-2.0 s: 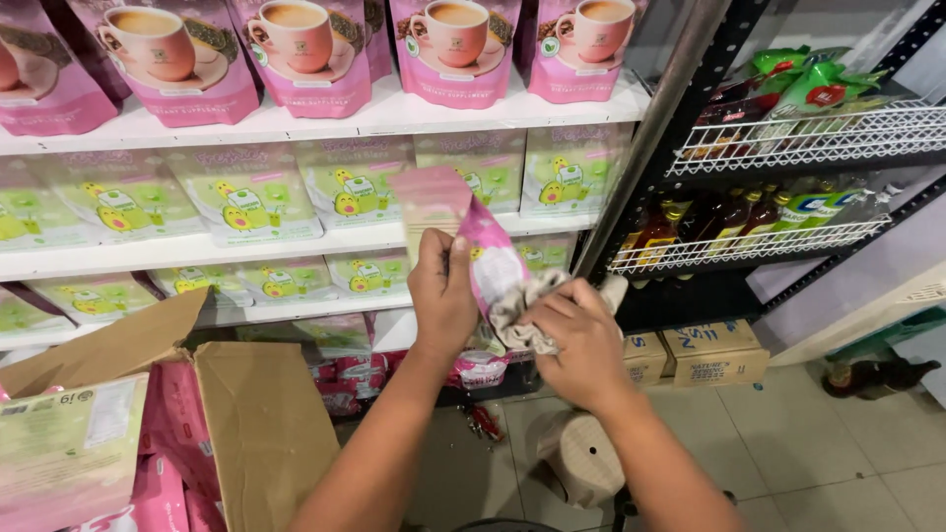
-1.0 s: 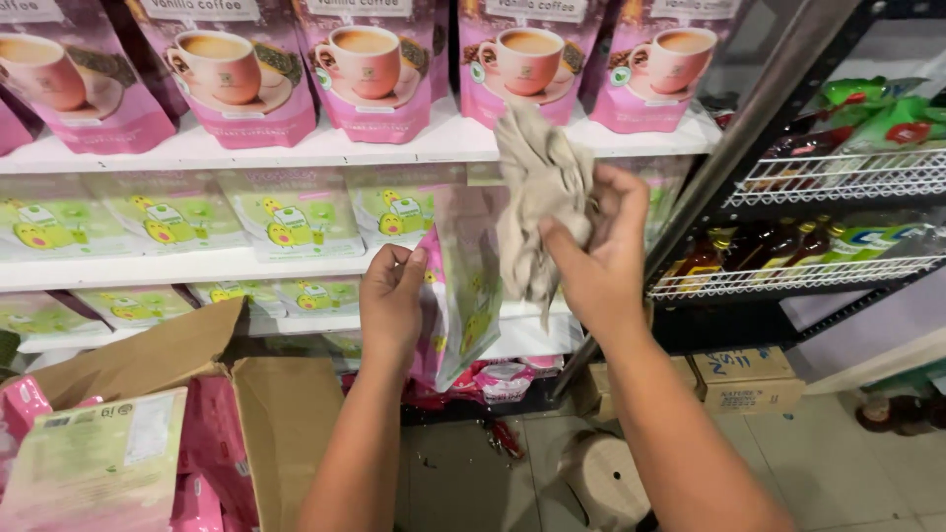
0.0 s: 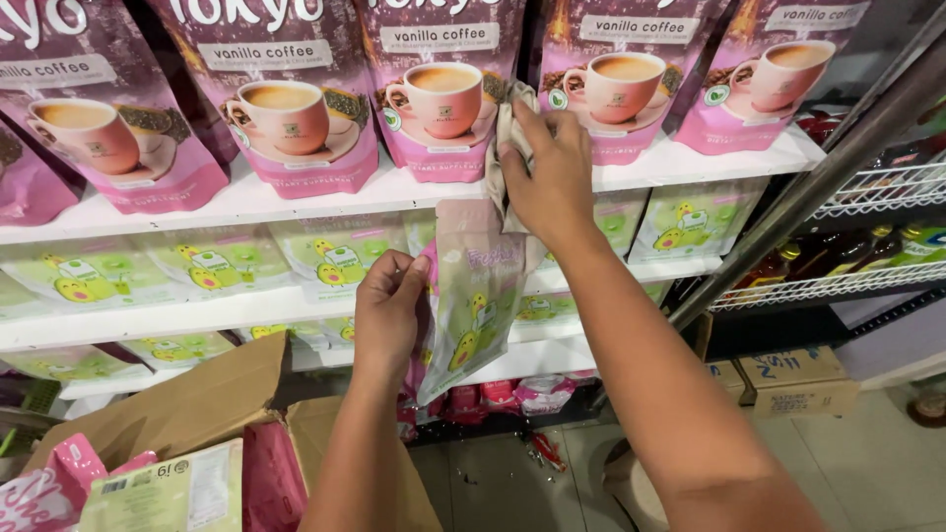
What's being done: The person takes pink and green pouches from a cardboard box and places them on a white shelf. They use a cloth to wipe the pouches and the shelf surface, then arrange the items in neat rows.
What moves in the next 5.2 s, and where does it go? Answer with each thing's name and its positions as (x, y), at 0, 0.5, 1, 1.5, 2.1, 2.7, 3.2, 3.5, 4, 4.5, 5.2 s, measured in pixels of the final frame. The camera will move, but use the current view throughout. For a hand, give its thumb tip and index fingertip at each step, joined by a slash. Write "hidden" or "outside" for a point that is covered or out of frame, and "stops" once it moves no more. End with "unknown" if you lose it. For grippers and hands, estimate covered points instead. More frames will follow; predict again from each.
pink and green avocado pouch: (473, 300) (522, 338) (626, 323) (726, 302) (757, 267) (682, 298) (634, 346) (614, 350) (598, 339) (602, 329) (604, 323)
beige cloth: (511, 148) (534, 156) (599, 167) stops
left hand: (420, 260)/(420, 285) (482, 286)/(472, 309) (551, 278)/(552, 297) (628, 272)/(636, 281) (651, 274)/(649, 267) (625, 311)/(616, 302) (596, 357)/(588, 355) (581, 357)/(573, 356) (570, 346)/(565, 343) (576, 341)/(564, 326) (583, 338)/(567, 316)
right hand: (507, 152)/(517, 101) (537, 185)/(572, 111) (717, 249)/(762, 202) (795, 276)/(782, 260) (830, 240)/(819, 235) (738, 278)/(732, 270) (669, 327)/(669, 323) (646, 333)/(644, 333) (624, 335)/(630, 327) (614, 339)/(644, 322) (588, 340)/(629, 324)

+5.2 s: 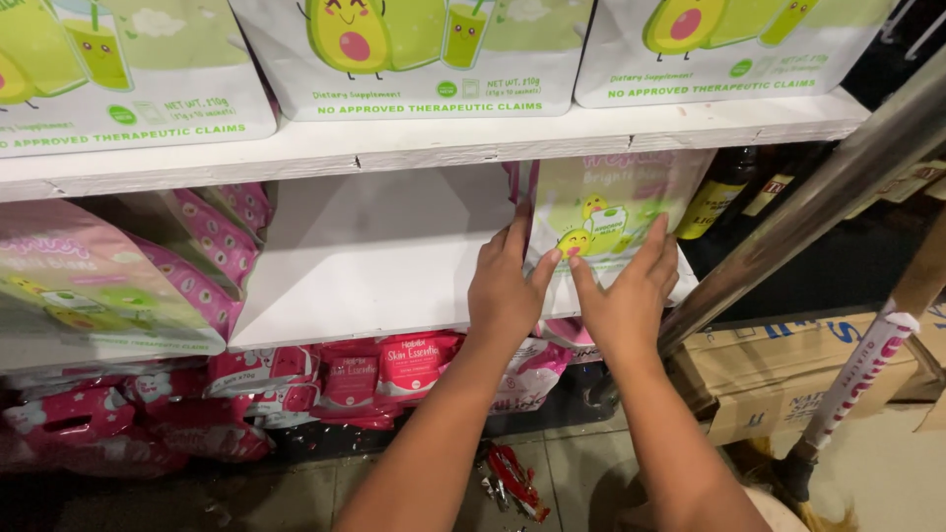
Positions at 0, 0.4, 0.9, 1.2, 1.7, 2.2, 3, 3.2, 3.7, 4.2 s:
left hand: (560, 253)/(521, 201) (554, 256)/(514, 200) (560, 286)/(522, 227) (559, 341)/(536, 276) (653, 367)/(629, 254) unknown
right hand: (572, 263)/(669, 216) (551, 268)/(648, 216) (557, 290)/(628, 231) (570, 363)/(598, 288) (685, 387)/(701, 252) unknown

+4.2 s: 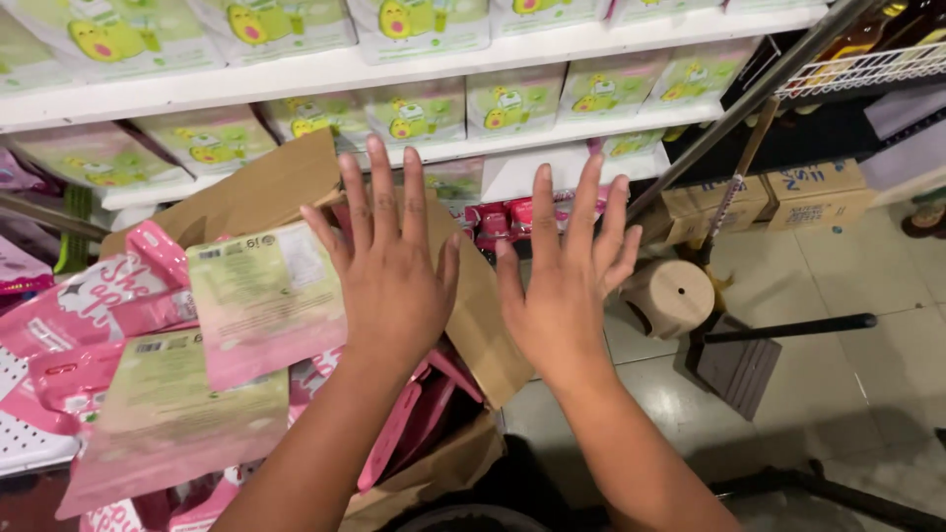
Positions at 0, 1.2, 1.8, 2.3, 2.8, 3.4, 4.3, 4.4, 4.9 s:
pink and green avocado pouch: (269, 300) (269, 300) (261, 336) (291, 354) (443, 302) (652, 225) (734, 147) (740, 146) (700, 184)
pink and green avocado pouch: (177, 417) (177, 417) (177, 417) (220, 415) (418, 335) (683, 233) (793, 127) (802, 125) (738, 175)
left hand: (456, 232)/(406, 148) (225, 421)/(149, 301) (213, 396)/(183, 309) (200, 422)/(226, 403) (406, 305)/(408, 288) (652, 189)/(609, 187) (776, 91)/(747, 84) (783, 90)/(757, 86) (725, 153)/(707, 149)
right hand: (500, 253)/(540, 173) (266, 424)/(236, 329) (221, 418)/(219, 402) (271, 410)/(274, 409) (460, 323)/(465, 325) (774, 195)/(848, 131) (857, 84)/(851, 76) (862, 82)/(858, 73) (776, 150)/(773, 142)

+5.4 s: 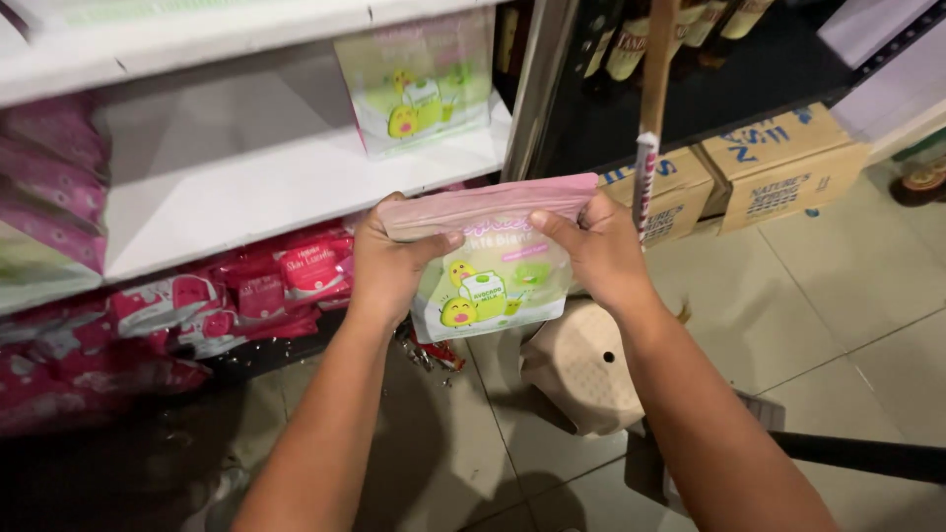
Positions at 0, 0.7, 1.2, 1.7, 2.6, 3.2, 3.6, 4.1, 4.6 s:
pink and green avocado pouch: (491, 254) (476, 296) (487, 323) (493, 313) (460, 250) hidden hidden hidden hidden
pink and green avocado pouch: (491, 265) (476, 303) (486, 331) (492, 329) (493, 321) stops
left hand: (461, 236)/(436, 225) (453, 284)/(443, 276) (465, 314)/(455, 300) (464, 320)/(472, 296) (388, 232)/(397, 217) unknown
right hand: (536, 217)/(536, 203) (509, 268)/(509, 258) (519, 301)/(520, 293) (522, 309)/(538, 274) (520, 224)/(527, 202) unknown

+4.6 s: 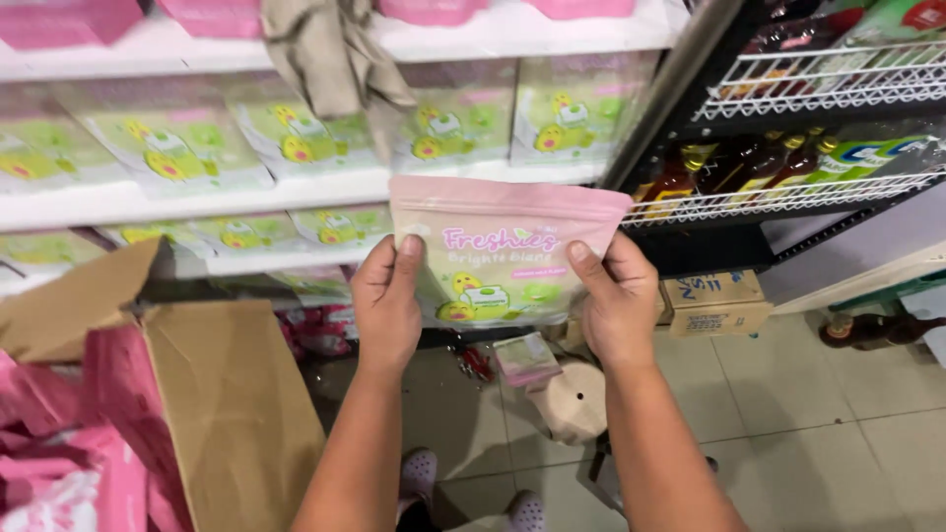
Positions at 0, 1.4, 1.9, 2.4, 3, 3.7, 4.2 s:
beige cloth: (333, 56) outside (498, 55) (620, 215) (719, 262) (794, 255) (757, 313)
pink and green avocado pouch: (500, 254) (355, 186) (417, 172) (607, 174) (705, 216) (662, 237) (643, 217)
left hand: (415, 242)/(433, 248) (280, 163)/(293, 192) (344, 146)/(364, 174) (525, 151)/(548, 166) (646, 203)/(660, 216) (604, 211)/(614, 237) (568, 196)/(586, 201)
right hand: (576, 249)/(575, 224) (383, 15)/outside (502, 86)/(516, 24) (613, 264)/(659, 224) (727, 252)/(742, 209) (799, 243)/(834, 203) (748, 310)/(793, 277)

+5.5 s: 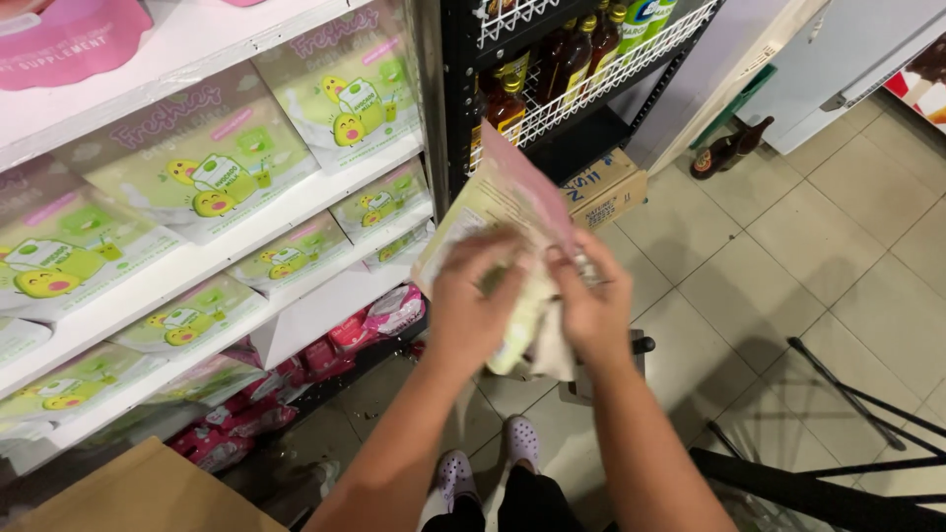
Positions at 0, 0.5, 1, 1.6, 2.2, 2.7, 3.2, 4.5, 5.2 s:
beige cloth: (559, 325) (658, 273) (584, 208) (609, 205) (602, 188) (646, 198) (682, 222) (658, 251) (666, 186)
pink and green avocado pouch: (503, 236) (569, 226) (607, 177) (667, 180) (646, 208) (604, 202) (578, 189) (631, 198) (630, 164)
left hand: (531, 267)/(532, 248) (503, 229)/(516, 235) (538, 208)/(545, 203) (587, 203)/(597, 201) (563, 222)/(572, 224) (555, 200)/(562, 216) (530, 180)/(544, 189) (619, 199)/(604, 179) (625, 184)/(619, 193)
right hand: (556, 263)/(560, 235) (641, 207)/(640, 182) (555, 244)/(553, 171) (599, 236)/(607, 165) (598, 227)/(614, 165) (635, 233)/(670, 169) (673, 247)/(710, 197) (635, 236)/(658, 208) (645, 227)/(658, 168)

